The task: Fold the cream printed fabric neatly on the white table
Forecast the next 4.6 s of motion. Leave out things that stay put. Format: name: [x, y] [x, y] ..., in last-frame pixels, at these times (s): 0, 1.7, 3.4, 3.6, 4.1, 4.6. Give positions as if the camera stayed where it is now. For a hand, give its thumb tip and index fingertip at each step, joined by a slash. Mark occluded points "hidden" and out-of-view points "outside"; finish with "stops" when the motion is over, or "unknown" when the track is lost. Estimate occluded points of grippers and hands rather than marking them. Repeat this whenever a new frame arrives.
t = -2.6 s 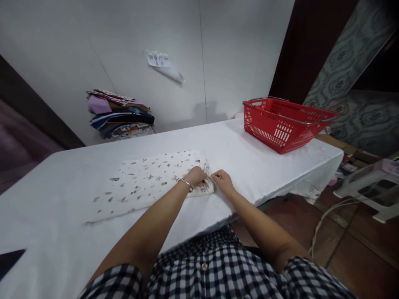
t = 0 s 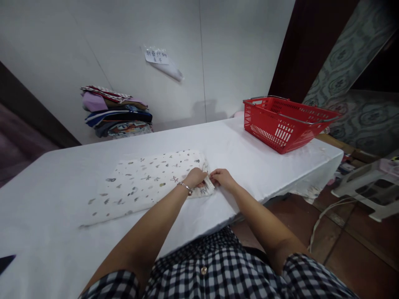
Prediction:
cream printed fabric: [156, 180] [156, 181] [167, 183] [167, 183] [168, 184] [171, 184]
right hand: [212, 178]/[209, 177] [210, 179]/[210, 168] [214, 167]/[218, 160] [211, 161]/[216, 157] [213, 162]/[217, 154] [208, 151]/[213, 149]

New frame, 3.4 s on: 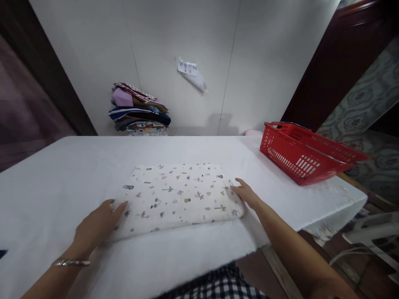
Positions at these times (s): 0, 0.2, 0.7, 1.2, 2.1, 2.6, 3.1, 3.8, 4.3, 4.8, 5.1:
cream printed fabric: [181, 195] [181, 195] [181, 196] [183, 195] [185, 201] [182, 184] [180, 183] [179, 181] [178, 179] [181, 181] [183, 182]
left hand: [125, 202]/[113, 202] [127, 202]/[114, 206] [125, 203]/[110, 205] [127, 175]/[125, 182] unknown
right hand: [231, 187]/[235, 179] [229, 179]/[232, 175] [230, 180]/[233, 172] [225, 167]/[228, 165] [221, 165]/[226, 160] [215, 156]/[220, 151] [204, 160]/[205, 153] [211, 181]/[211, 172] [211, 191]/[209, 180] [195, 214]/[189, 199] [196, 214]/[189, 199]

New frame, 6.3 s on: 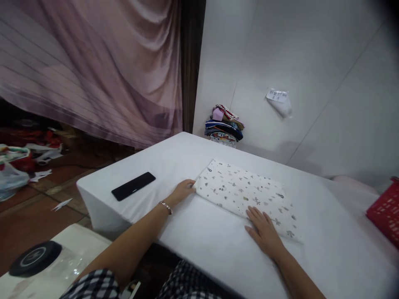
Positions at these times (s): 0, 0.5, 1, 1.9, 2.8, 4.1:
left hand: [194, 190]/[196, 187] [191, 189]/[190, 190] [215, 175]/[213, 167] [223, 167]/[218, 162] [222, 165]/[219, 162] [212, 196]/[222, 192]
right hand: [248, 228]/[246, 211] [248, 227]/[245, 210] [248, 227]/[245, 210] [265, 188]/[270, 184] [276, 189]/[281, 185] [290, 230]/[278, 217]

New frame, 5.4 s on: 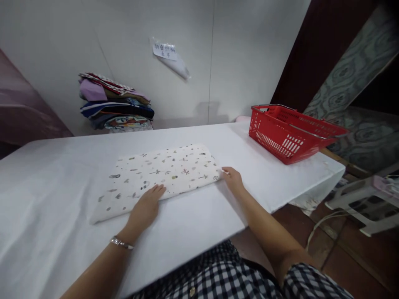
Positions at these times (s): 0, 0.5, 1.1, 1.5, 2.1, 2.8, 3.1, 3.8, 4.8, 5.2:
cream printed fabric: [166, 174] [167, 172] [168, 173] [167, 174] [173, 175] [173, 175] [174, 175] [174, 179] [167, 183] [167, 182]
left hand: [154, 203]/[165, 188] [156, 202]/[164, 188] [156, 202]/[165, 189] [154, 204]/[163, 189] [153, 208]/[160, 192] [100, 208]/[101, 214] [101, 213]/[101, 218] [108, 173]/[108, 179] [146, 159]/[147, 161] [143, 157]/[144, 159]
right hand: [223, 174]/[219, 170] [224, 179]/[223, 179] [226, 178]/[223, 175] [224, 178]/[223, 178] [223, 179]/[224, 176] [223, 179]/[225, 178] [227, 177]/[229, 178] [228, 167]/[228, 165] [172, 153]/[172, 154] [173, 151]/[173, 153]

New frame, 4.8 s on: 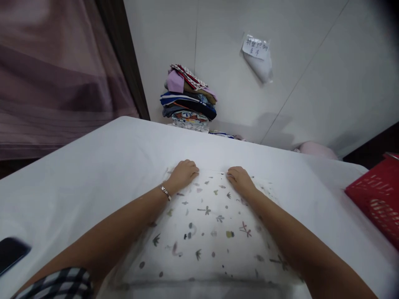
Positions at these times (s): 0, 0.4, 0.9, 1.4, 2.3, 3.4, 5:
cream printed fabric: [212, 218] [212, 217] [212, 216] [212, 217] [212, 216] [214, 216] [214, 201]
left hand: [199, 173]/[199, 176] [196, 170]/[197, 172] [198, 171]/[200, 170] [196, 175]/[198, 177] [196, 170]/[192, 173] [185, 173]/[178, 171] [161, 216]/[152, 205]

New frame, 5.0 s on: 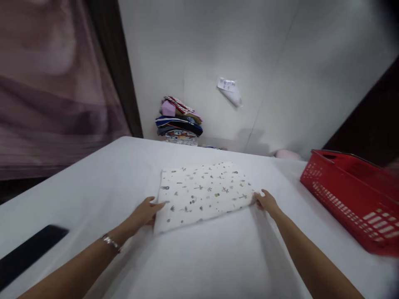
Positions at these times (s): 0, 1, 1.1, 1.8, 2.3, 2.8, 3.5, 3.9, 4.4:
cream printed fabric: [204, 191] [233, 206] [235, 213] stops
left hand: [167, 199]/[157, 197] [201, 243]/[201, 241] [195, 211]/[195, 212] [201, 195]/[203, 193] [201, 195]/[201, 192] [200, 195]/[201, 193] [200, 195]/[201, 194] [201, 195]/[201, 193] [198, 193]/[199, 191]
right hand: [255, 192]/[261, 189] [272, 197]/[274, 190] [268, 196]/[268, 190] [240, 163]/[239, 161] [238, 162]/[236, 161] [236, 161]/[235, 161] [239, 164]/[236, 162] [239, 160]/[238, 161] [237, 160]/[236, 161]

